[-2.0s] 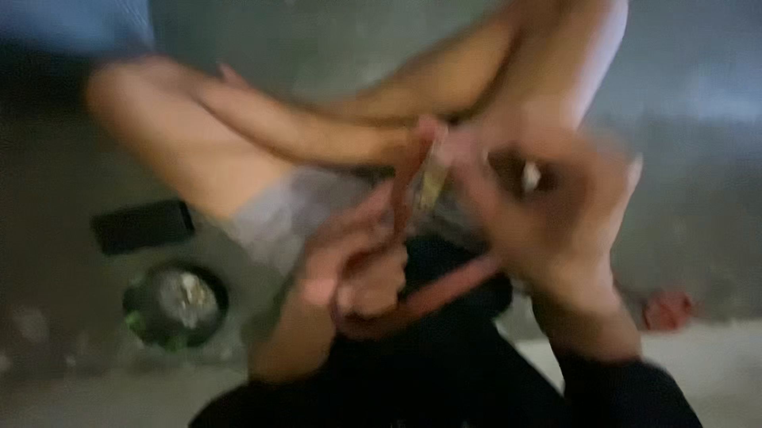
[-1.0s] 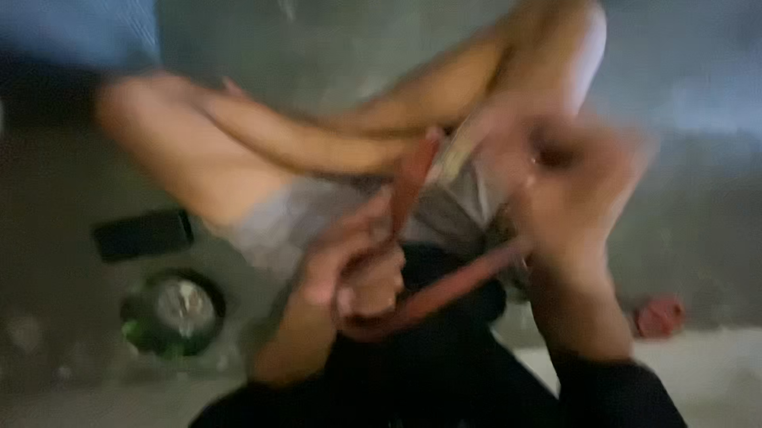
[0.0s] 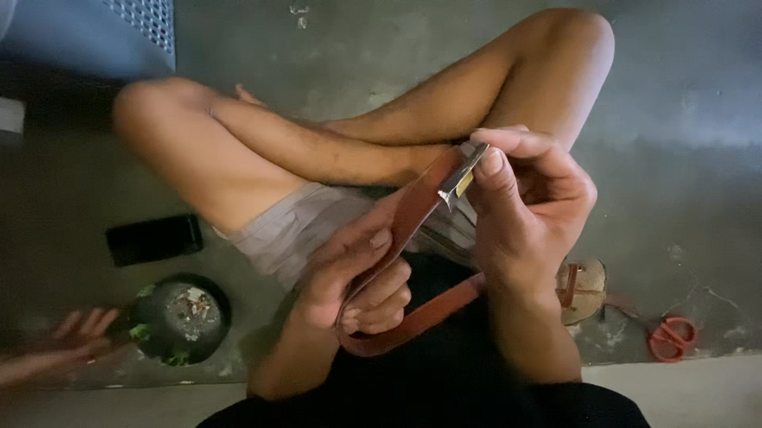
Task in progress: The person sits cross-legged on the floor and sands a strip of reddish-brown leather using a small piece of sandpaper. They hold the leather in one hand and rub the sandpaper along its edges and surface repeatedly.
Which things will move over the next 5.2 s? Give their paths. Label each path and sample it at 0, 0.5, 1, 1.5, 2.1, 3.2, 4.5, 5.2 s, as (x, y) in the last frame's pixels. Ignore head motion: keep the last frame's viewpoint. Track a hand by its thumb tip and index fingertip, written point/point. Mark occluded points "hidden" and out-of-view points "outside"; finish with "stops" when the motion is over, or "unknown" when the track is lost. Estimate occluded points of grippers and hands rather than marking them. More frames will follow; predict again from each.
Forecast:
reddish-brown leather strap: (393, 247) (387, 254) (384, 256) (394, 242) (394, 261) (393, 234) (391, 223) (378, 212)
small piece of sandpaper: (463, 177) (423, 227) (415, 210) (434, 194) (413, 253) (463, 139) (435, 161) (415, 149)
left hand: (383, 239)/(426, 183) (387, 237)/(432, 180) (383, 240)/(423, 176) (401, 212)/(431, 156) (395, 220)/(428, 159) (403, 209)/(436, 165) (394, 182)/(430, 122) (400, 157)/(419, 117)
right hand: (487, 153)/(481, 141) (457, 192)/(459, 170) (441, 186)/(456, 190) (472, 144)/(475, 140) (479, 168)/(489, 175) (486, 143)/(493, 158) (465, 103)/(466, 105) (446, 86)/(450, 83)

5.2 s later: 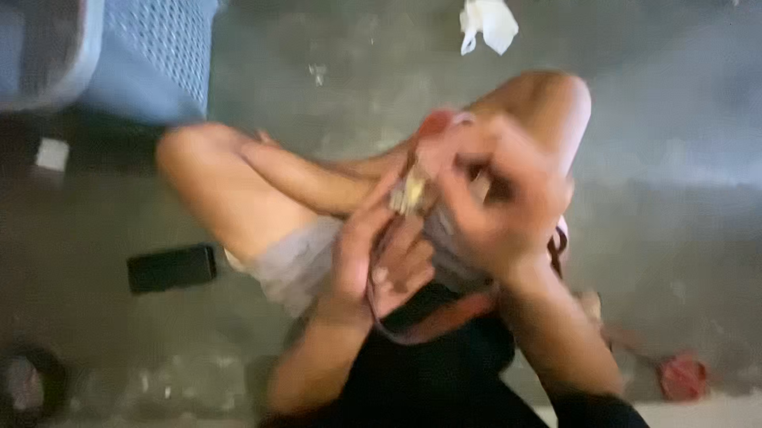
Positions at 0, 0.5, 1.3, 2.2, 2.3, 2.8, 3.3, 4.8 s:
reddish-brown leather strap: (381, 245) (380, 224) (387, 238) (385, 232) (394, 236) (408, 226) (397, 226) (394, 229)
small piece of sandpaper: (412, 190) (439, 142) (421, 191) (463, 176) (462, 171) (476, 112) (492, 123) (443, 160)
left hand: (400, 198)/(416, 164) (401, 195)/(408, 189) (403, 195)/(418, 231) (401, 182)/(417, 188) (406, 185)/(418, 198) (410, 189)/(433, 205) (401, 177)/(434, 178) (414, 201)/(421, 183)
right hand: (436, 141)/(439, 139) (463, 131)/(456, 144) (449, 178)/(460, 190) (496, 147)/(494, 146) (490, 147)/(489, 148) (502, 77)/(499, 75) (526, 99)/(531, 97) (469, 145)/(466, 158)

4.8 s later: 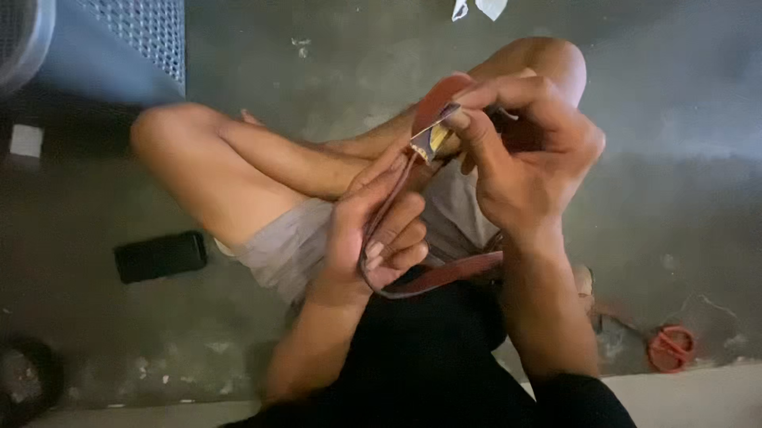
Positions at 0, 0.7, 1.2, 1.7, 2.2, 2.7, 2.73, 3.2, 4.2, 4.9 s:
reddish-brown leather strap: (383, 209) (380, 227) (379, 215) (385, 210) (384, 224) (392, 201) (391, 204) (397, 227) (407, 210) (396, 207)
small piece of sandpaper: (433, 136) (419, 180) (411, 169) (419, 163) (400, 208) (435, 136) (430, 157) (422, 205) (414, 219) (445, 126)
left hand: (404, 181)/(411, 161) (403, 178)/(409, 177) (399, 168)/(395, 210) (402, 160)/(436, 118) (401, 163)/(423, 122) (398, 172)/(410, 130) (399, 172)/(408, 132) (368, 161)/(410, 139) (404, 172)/(404, 202) (404, 169)/(408, 192)
right hand: (460, 119)/(457, 133) (476, 123)/(479, 131) (441, 145)/(436, 162) (445, 123)/(449, 138) (442, 160)/(461, 162) (459, 137)/(474, 138) (456, 152)/(468, 150) (441, 160)/(451, 156) (439, 181)/(448, 178) (471, 124)/(478, 129)

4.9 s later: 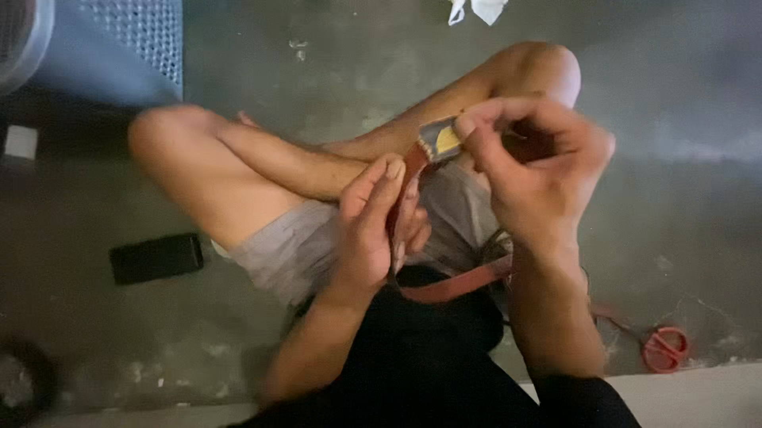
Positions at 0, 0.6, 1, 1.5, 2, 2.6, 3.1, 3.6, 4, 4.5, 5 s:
reddish-brown leather strap: (394, 218) (394, 215) (384, 214) (433, 203) (410, 195) (394, 204) (404, 210) (393, 219) (396, 223) (394, 227) (399, 231)
small piece of sandpaper: (442, 139) (435, 141) (448, 154) (429, 114) (392, 82) (402, 232) (408, 230) (395, 254) (405, 246) (417, 205) (412, 201)
left hand: (401, 180)/(405, 203) (397, 177)/(409, 194) (385, 165)/(400, 192) (429, 197)/(443, 211) (402, 174)/(417, 205) (377, 178)/(391, 207) (388, 182)/(406, 209) (379, 181)/(393, 212) (377, 187)/(392, 218) (386, 189)/(396, 223) (397, 191)/(404, 202)
right hand: (467, 137)/(474, 142) (456, 137)/(459, 142) (476, 141)/(482, 141) (437, 103)/(436, 97) (409, 70)/(416, 77) (417, 221)/(419, 202) (417, 213)/(422, 207) (400, 271)/(402, 262) (417, 239)/(436, 230) (423, 185)/(444, 177) (421, 179)/(439, 158)

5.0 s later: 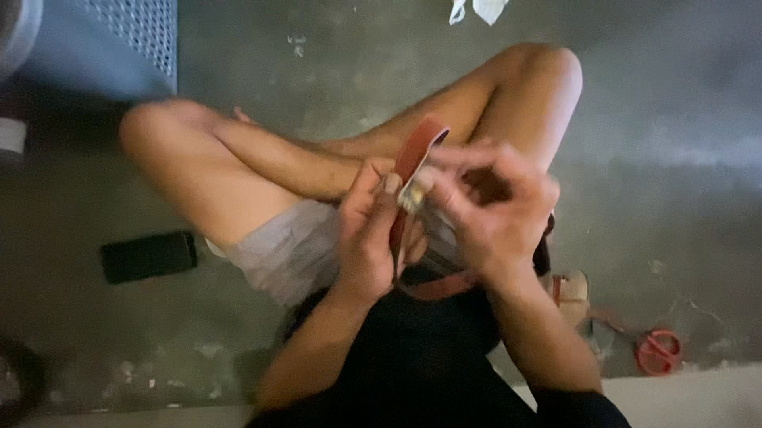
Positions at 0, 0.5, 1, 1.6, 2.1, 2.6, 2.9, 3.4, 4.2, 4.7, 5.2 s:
reddish-brown leather strap: (399, 224) (396, 236) (402, 218) (400, 216) (405, 224) (393, 213) (396, 228) (396, 221) (397, 235) (396, 233) (414, 235)
small piece of sandpaper: (413, 193) (410, 214) (432, 173) (427, 178) (405, 245) (417, 176) (475, 160) (425, 171) (414, 196) (439, 176) (441, 179)
left hand: (398, 181)/(404, 193) (401, 178)/(406, 194) (403, 184)/(413, 191) (402, 180)/(409, 194) (398, 180)/(400, 188) (392, 181)/(401, 192) (393, 181)/(399, 198) (396, 183)/(411, 203) (403, 187)/(427, 179) (402, 201)/(431, 188) (414, 199)/(423, 201)
right hand: (423, 170)/(442, 149) (444, 160)/(454, 179) (452, 166)/(455, 180) (445, 168)/(458, 193) (435, 184)/(464, 195) (431, 179)/(447, 202) (489, 121)/(506, 115) (429, 164)/(450, 172) (435, 157)/(454, 166) (465, 144)/(483, 158) (463, 150)/(482, 162)

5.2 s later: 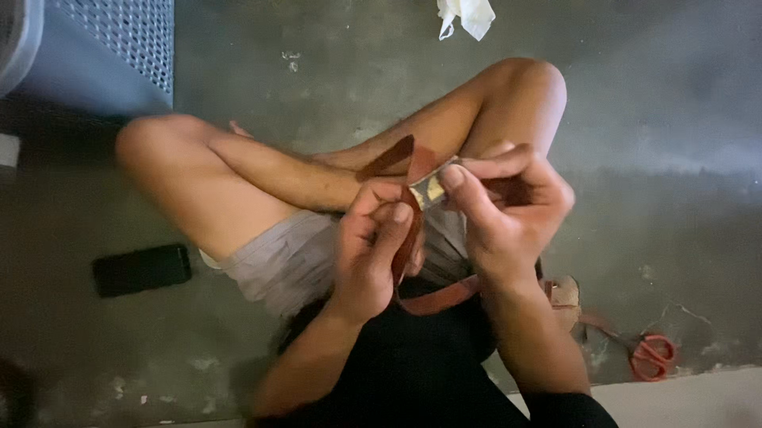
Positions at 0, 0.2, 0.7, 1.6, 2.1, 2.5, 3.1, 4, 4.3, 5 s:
reddish-brown leather strap: (406, 244) (397, 245) (393, 232) (393, 250) (388, 250) (390, 248) (391, 247) (401, 250) (402, 254) (381, 252)
small piece of sandpaper: (431, 189) (414, 206) (433, 170) (424, 218) (427, 209) (429, 210) (454, 220) (368, 151) (363, 141) (518, 216)
left hand: (405, 209)/(414, 210) (395, 203)/(407, 203) (395, 199)/(413, 207) (397, 210)/(416, 217) (400, 211)/(417, 215) (401, 210)/(417, 220) (399, 210)/(415, 218) (400, 216)/(407, 250) (399, 213)/(415, 241) (365, 209)/(389, 233)
right hand: (451, 160)/(470, 172) (436, 168)/(458, 181) (446, 165)/(463, 172) (434, 194)/(451, 192) (445, 172)/(460, 177) (451, 172)/(458, 180) (462, 188)/(475, 185) (357, 115)/(382, 112) (349, 109)/(379, 107) (539, 179)/(538, 187)

